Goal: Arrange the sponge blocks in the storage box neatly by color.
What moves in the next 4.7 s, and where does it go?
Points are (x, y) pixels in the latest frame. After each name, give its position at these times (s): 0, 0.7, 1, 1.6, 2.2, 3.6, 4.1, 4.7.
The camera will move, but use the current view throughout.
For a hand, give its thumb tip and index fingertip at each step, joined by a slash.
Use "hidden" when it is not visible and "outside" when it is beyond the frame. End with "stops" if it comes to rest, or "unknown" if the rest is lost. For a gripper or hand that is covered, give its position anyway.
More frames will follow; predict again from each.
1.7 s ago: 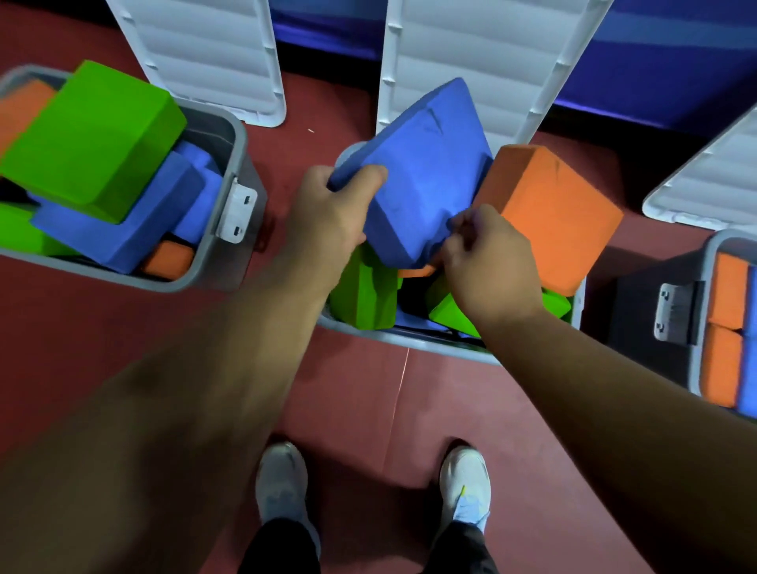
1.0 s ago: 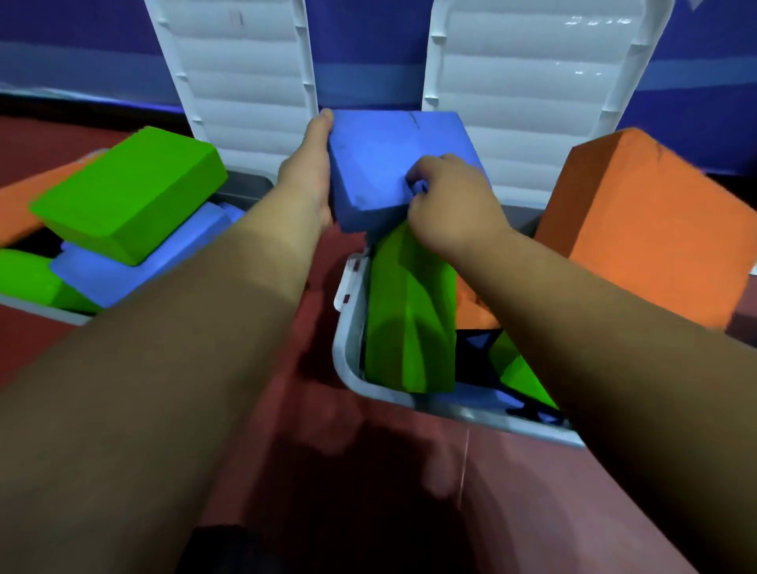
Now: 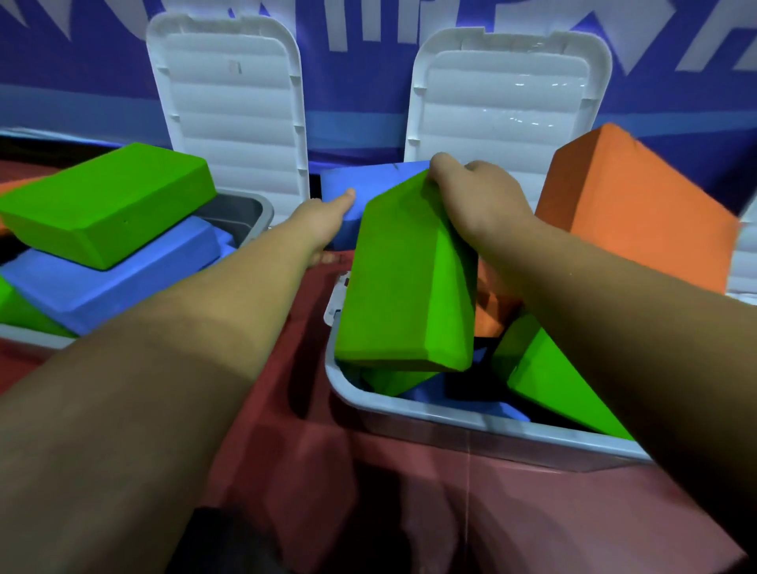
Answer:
blue sponge block: (361, 192) (395, 233) (420, 223) stops
green sponge block: (409, 275) (412, 160) (416, 164) (389, 169) (412, 187) stops
orange sponge block: (639, 211) (639, 211) (639, 211) (639, 211) (639, 211) (428, 108) (438, 125) (438, 125)
blue sponge block: hidden hidden hidden hidden hidden hidden (606, 267) (618, 239)
left hand: (355, 187)/(344, 210) (344, 212)/(348, 212) (326, 199)/(338, 200) (309, 167)/(322, 178) (553, 145)/(519, 162) (350, 106)/(315, 118) (556, 228)/(538, 219) (673, 185)/(564, 213)
right hand: (441, 160)/(444, 197) (529, 123)/(490, 157) (493, 151)/(475, 173) (474, 154)/(464, 195) (627, 76)/(588, 79) (504, 142)/(489, 112) (630, 218)/(619, 226) (692, 232)/(640, 219)

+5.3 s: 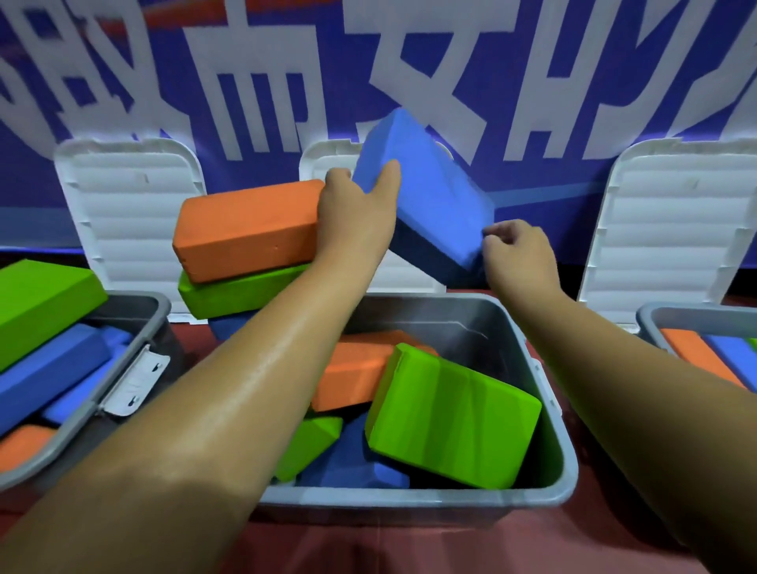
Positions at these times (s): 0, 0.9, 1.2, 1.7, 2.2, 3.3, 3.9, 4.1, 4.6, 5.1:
blue sponge block: (426, 199) (267, 184) (272, 182) (249, 188) stops
green sponge block: (453, 417) (453, 417) (453, 417) (453, 417) (456, 411) (485, 334) (481, 333) (477, 331) (465, 319) (485, 318)
orange sponge block: (361, 369) (361, 369) (361, 369) (361, 369) (360, 372) (390, 359) (382, 336) (384, 335) (373, 346) (396, 332)
left hand: (388, 166)/(362, 181) (163, 161)/(164, 208) (181, 165)/(144, 151) (366, 308)/(365, 296) (385, 418)/(394, 357) (358, 391)/(390, 340) (386, 347)/(380, 303) (392, 330)/(364, 296) (383, 325)/(347, 307) (406, 311)/(370, 290)
right hand: (491, 240)/(478, 233) (329, 219)/(319, 174) (337, 223)/(340, 194) (404, 308)/(404, 317) (408, 349)/(425, 354) (471, 297)/(521, 271) (471, 286)/(519, 285) (466, 286)/(507, 285) (463, 273)/(507, 281) (501, 285)/(528, 309)

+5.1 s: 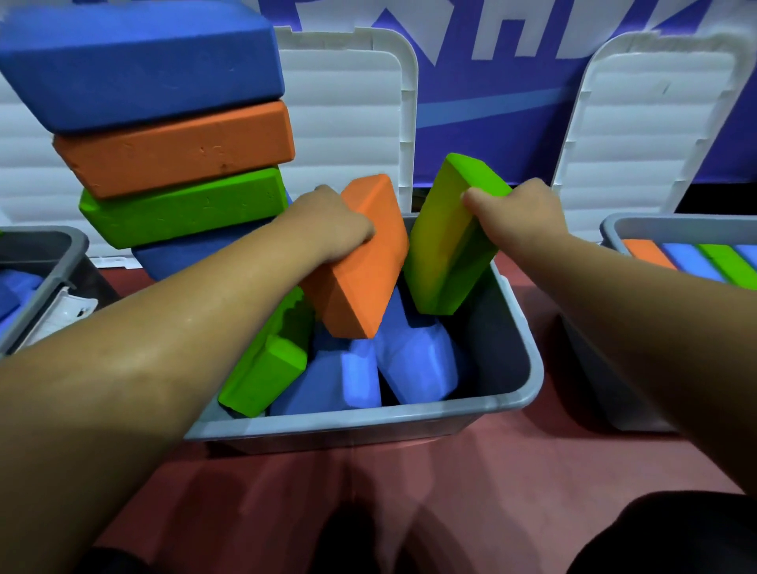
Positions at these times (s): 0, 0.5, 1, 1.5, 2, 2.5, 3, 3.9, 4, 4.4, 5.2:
green sponge block: (453, 234) (520, 179) (474, 212) (475, 213) (448, 244) stops
orange sponge block: (358, 256) (409, 159) (417, 172) stops
blue sponge block: (416, 353) (416, 353) (416, 353) (416, 353) (416, 353) (413, 348) (409, 348) (434, 358) (439, 357) (441, 351) (449, 345)
blue sponge block: (337, 376) (337, 376) (337, 376) (337, 376) (337, 376) (337, 376) (340, 371) (324, 380) (315, 384) (275, 382) (286, 382)
orange sponge block: hidden (341, 312) (341, 312) (341, 312) (341, 312) (341, 312) (341, 312) (341, 312) (341, 312) (341, 312) (366, 346)
left hand: (367, 226)/(326, 207) (378, 121)/(369, 148) (380, 158)/(398, 167) (356, 165)/(371, 200) (358, 308)/(347, 305) (380, 320)/(350, 326) (380, 332)/(363, 321) (352, 364)/(370, 328) (345, 363)/(364, 343) (313, 351)/(305, 326) (337, 356)/(328, 367)
right hand: (472, 190)/(499, 218) (573, 165)/(558, 194) (509, 206)/(503, 234) (526, 213)/(512, 241) (452, 297)/(449, 312) (430, 332)/(439, 330) (406, 317)/(429, 325) (423, 365)/(446, 334) (430, 368)/(456, 335) (438, 364)/(465, 327) (434, 360)/(468, 327)

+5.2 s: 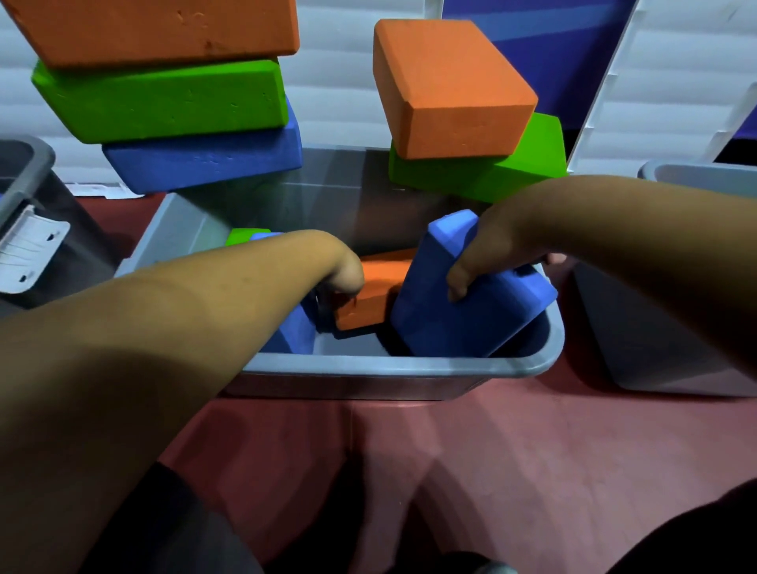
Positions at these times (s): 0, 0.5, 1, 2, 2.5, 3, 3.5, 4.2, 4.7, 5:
orange sponge block: (452, 88) (452, 88) (452, 88) (427, 92) (460, 81) stops
blue sponge block: (470, 290) (464, 301) (469, 298) (462, 296) (462, 296) (462, 296) (462, 298) (436, 266) (346, 256) (321, 247)
orange sponge block: (373, 290) (376, 270) (376, 278) (370, 290) (370, 290) (370, 290) (370, 290) (351, 301) (408, 296) (408, 296)
left hand: (340, 300)/(329, 311) (373, 260)/(357, 272) (323, 256)/(345, 266) (404, 89)/(403, 125) (421, 80)/(416, 108) (398, 166)/(390, 159) (371, 269)/(345, 255) (375, 262)/(396, 261) (363, 198)/(363, 220) (283, 186)/(298, 203)
right hand: (452, 305)/(489, 272) (433, 289)/(474, 277) (449, 288)/(498, 273) (493, 87)/(495, 66) (495, 77)/(511, 139) (453, 161)/(487, 212) (444, 272)/(477, 257) (423, 226)/(469, 236) (380, 208)/(377, 241) (364, 211)/(366, 220)

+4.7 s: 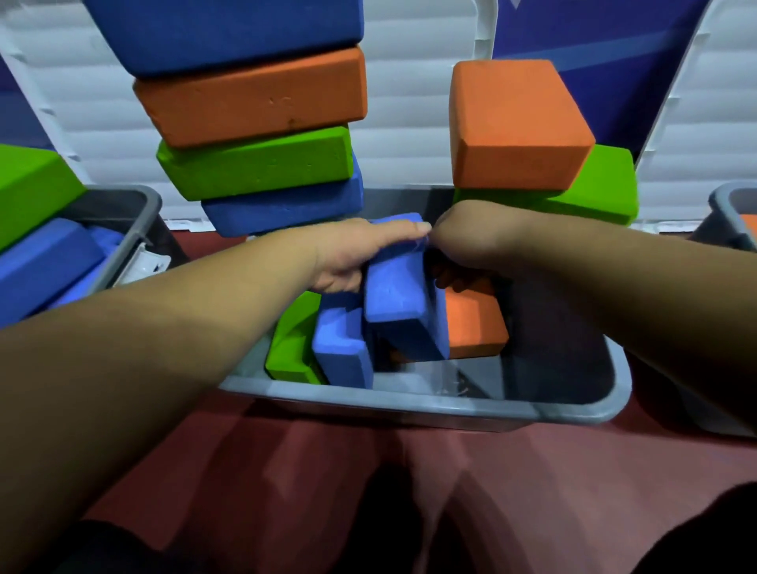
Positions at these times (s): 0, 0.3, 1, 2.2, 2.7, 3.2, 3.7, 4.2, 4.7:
blue sponge block: (406, 288) (384, 280) (278, 294) (264, 285) (264, 286) (262, 286) (265, 286) (287, 303) (294, 292)
orange sponge block: (464, 322) (464, 322) (464, 322) (439, 322) (441, 317) (454, 292) (486, 299) (491, 297) (497, 316)
left hand: (423, 235)/(421, 254) (353, 227)/(365, 241) (208, 235)/(206, 236) (378, 284)/(378, 285) (378, 282)/(371, 289) (378, 285)/(371, 289) (388, 310)/(370, 287) (370, 349)/(377, 271) (364, 340)/(386, 220)
right hand: (438, 244)/(435, 274) (423, 246)/(423, 253) (334, 250)/(359, 266) (415, 337)/(391, 313) (391, 357)/(388, 343) (413, 302)/(406, 281) (498, 303)/(460, 269) (514, 293)/(494, 269) (392, 256)/(401, 290)

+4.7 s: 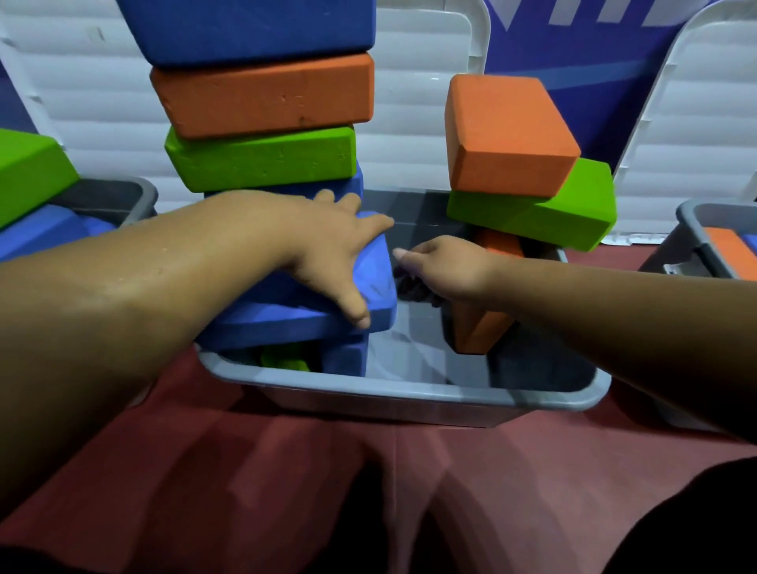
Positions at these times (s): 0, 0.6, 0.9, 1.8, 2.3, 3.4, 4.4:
blue sponge block: (302, 282) (489, 227) (511, 275) (496, 338) (471, 336) (474, 312) (561, 313)
orange sponge block: (485, 302) (485, 302) (485, 302) (485, 302) (512, 262) (539, 253) (539, 253)
left hand: (369, 328)/(388, 217) (534, 248)/(487, 108) (520, 300)/(489, 178) (510, 315)/(486, 311) (471, 322)/(464, 282) (456, 256)/(448, 277) (530, 268)/(510, 276)
right hand: (393, 252)/(400, 285) (526, 133)/(498, 154) (520, 191)/(547, 209) (517, 292)/(514, 291) (531, 291)/(499, 280) (491, 257)/(491, 271) (576, 216)/(564, 252)

